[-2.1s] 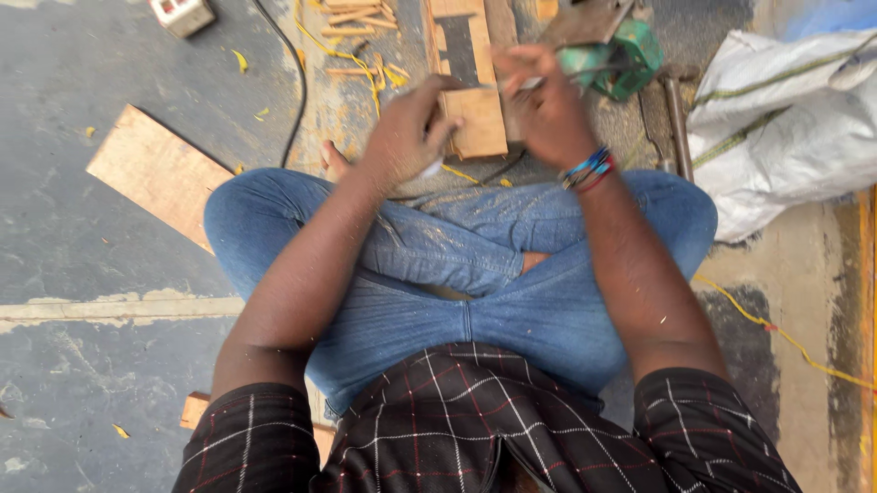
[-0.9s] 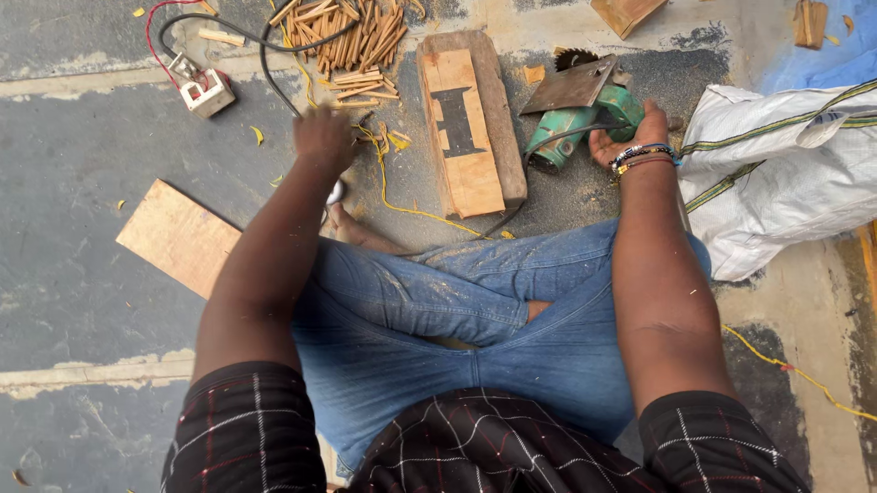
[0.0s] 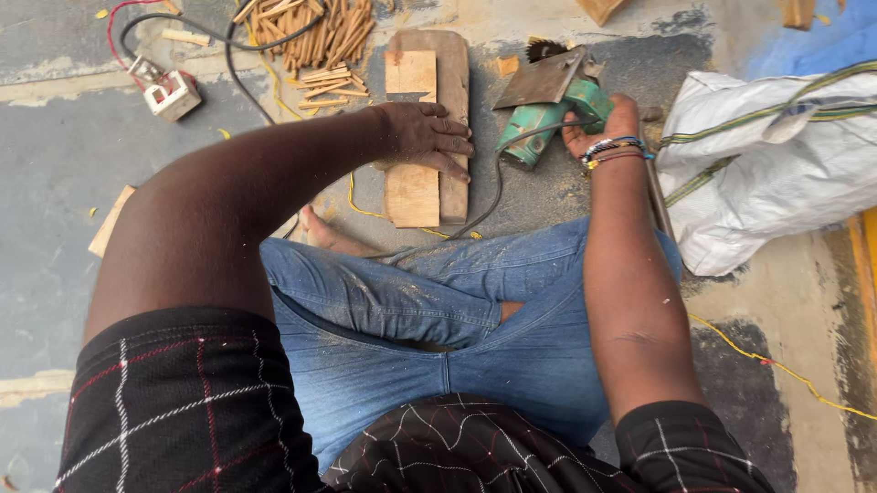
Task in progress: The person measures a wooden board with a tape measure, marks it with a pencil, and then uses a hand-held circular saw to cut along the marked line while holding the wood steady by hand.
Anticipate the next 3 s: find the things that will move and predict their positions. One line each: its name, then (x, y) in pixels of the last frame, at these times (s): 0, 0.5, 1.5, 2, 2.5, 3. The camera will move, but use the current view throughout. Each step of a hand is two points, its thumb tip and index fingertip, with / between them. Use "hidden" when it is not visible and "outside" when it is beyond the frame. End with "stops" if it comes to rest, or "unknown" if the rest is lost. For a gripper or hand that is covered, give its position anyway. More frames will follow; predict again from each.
wooden board with black patch: (411, 140) (394, 136) (403, 118) (420, 125) (428, 92) (439, 86)
green circular saw: (552, 101) (551, 106) (625, 110) (552, 150) (522, 115) (504, 106)
left hand: (393, 158)/(471, 180) (398, 152)/(440, 152) (411, 100)/(377, 97) (399, 117)/(385, 102) (425, 99)/(432, 58) (429, 79)/(425, 40)
right hand: (609, 91)/(586, 100) (605, 100)/(582, 103) (657, 71)/(713, 27) (574, 126)/(608, 86) (550, 109)/(577, 57) (534, 100)/(552, 56)

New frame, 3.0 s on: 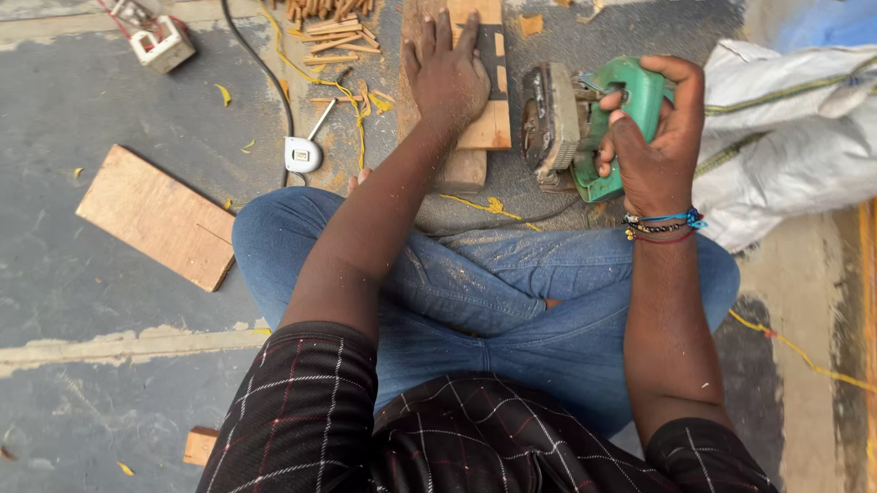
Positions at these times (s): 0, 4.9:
green circular saw: (589, 126) (529, 146)
right hand: (616, 116)/(649, 73) (570, 129)/(579, 85)

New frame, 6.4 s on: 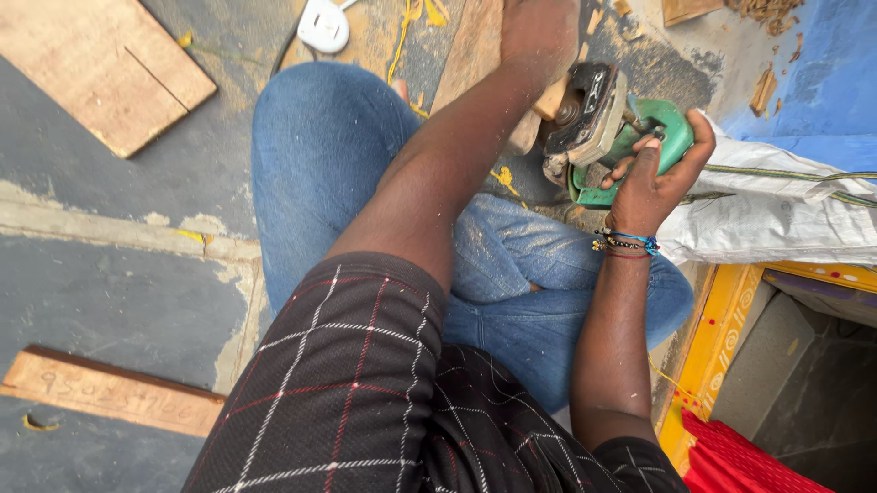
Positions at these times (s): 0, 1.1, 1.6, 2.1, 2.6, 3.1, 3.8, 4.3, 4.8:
wooden board with black patch: (558, 62) (583, 31) (583, 31) (586, 26) (588, 26) (586, 29) (584, 31) (583, 31) (583, 24)
green circular saw: (610, 137) (629, 117) (633, 104) (640, 92) (644, 78) (650, 64) (651, 53) (654, 47) (654, 45)
left hand: (560, 19)/(563, 13) (568, 20)/outside (568, 15)/outside (572, 15)/outside (574, 15)/outside (575, 11)/outside (574, 13)/outside (574, 19)/outside (582, 15)/outside
right hand: (652, 144)/(691, 115) (672, 118)/(707, 91) (679, 107)/(714, 78) (687, 94)/(722, 65) (694, 80)/(728, 50) (701, 65)/(737, 35) (705, 51)/(740, 20) (709, 43)/(745, 13) (707, 42)/(744, 11)

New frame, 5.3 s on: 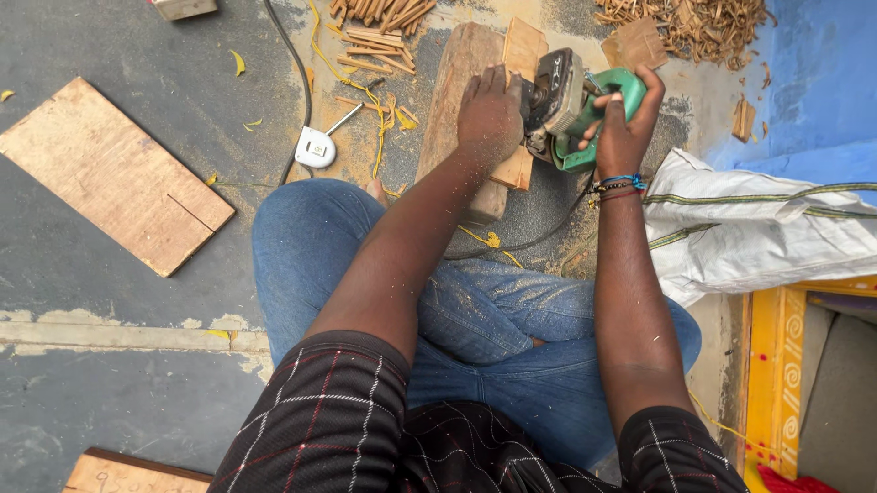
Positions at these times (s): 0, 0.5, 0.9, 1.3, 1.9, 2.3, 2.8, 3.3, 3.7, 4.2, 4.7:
green circular saw: (578, 110) (574, 113) (567, 129) (564, 127) (567, 97) (570, 98) (576, 90) (577, 85) (574, 80) (565, 77) (574, 69)
left hand: (509, 108)/(511, 72) (507, 107)/(508, 74) (501, 99)/(502, 68) (499, 99)/(501, 68) (501, 93)/(502, 64) (503, 90)/(503, 60) (506, 95)/(509, 63) (509, 96)/(510, 66) (505, 99)/(507, 68) (500, 103)/(502, 71) (508, 94)/(509, 70)
right hand: (618, 96)/(638, 68) (615, 81)/(623, 69) (610, 97)/(615, 84) (608, 98)/(611, 85) (618, 67)/(617, 55) (618, 65)/(618, 53) (623, 59)/(624, 46) (624, 53)/(624, 41) (621, 47)/(622, 37) (615, 43)/(615, 33) (621, 31)/(628, 22)

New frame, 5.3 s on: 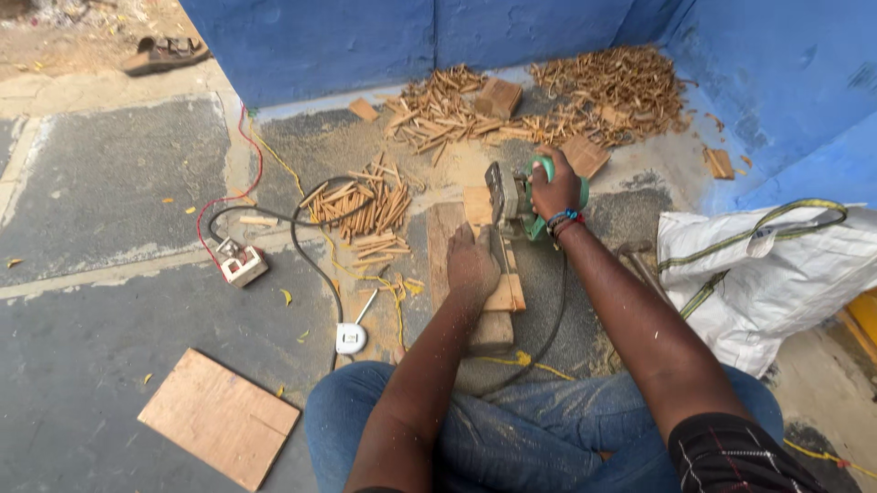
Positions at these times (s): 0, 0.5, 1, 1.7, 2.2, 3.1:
wooden board with black patch: (492, 249) (478, 238) (468, 229) (463, 234) (478, 230) (470, 223)
green circular saw: (528, 199) (529, 184) (540, 197) (543, 215) (532, 223) (528, 221)
left hand: (488, 251)/(482, 225) (478, 245)/(471, 215) (479, 225)/(462, 205) (480, 247)/(444, 211) (469, 227)/(453, 207) (463, 227)/(441, 188)
right hand: (536, 166)/(539, 151) (550, 156)/(552, 148) (587, 184)/(586, 180) (590, 218)/(576, 221) (575, 231)/(565, 231) (575, 229)/(552, 234)

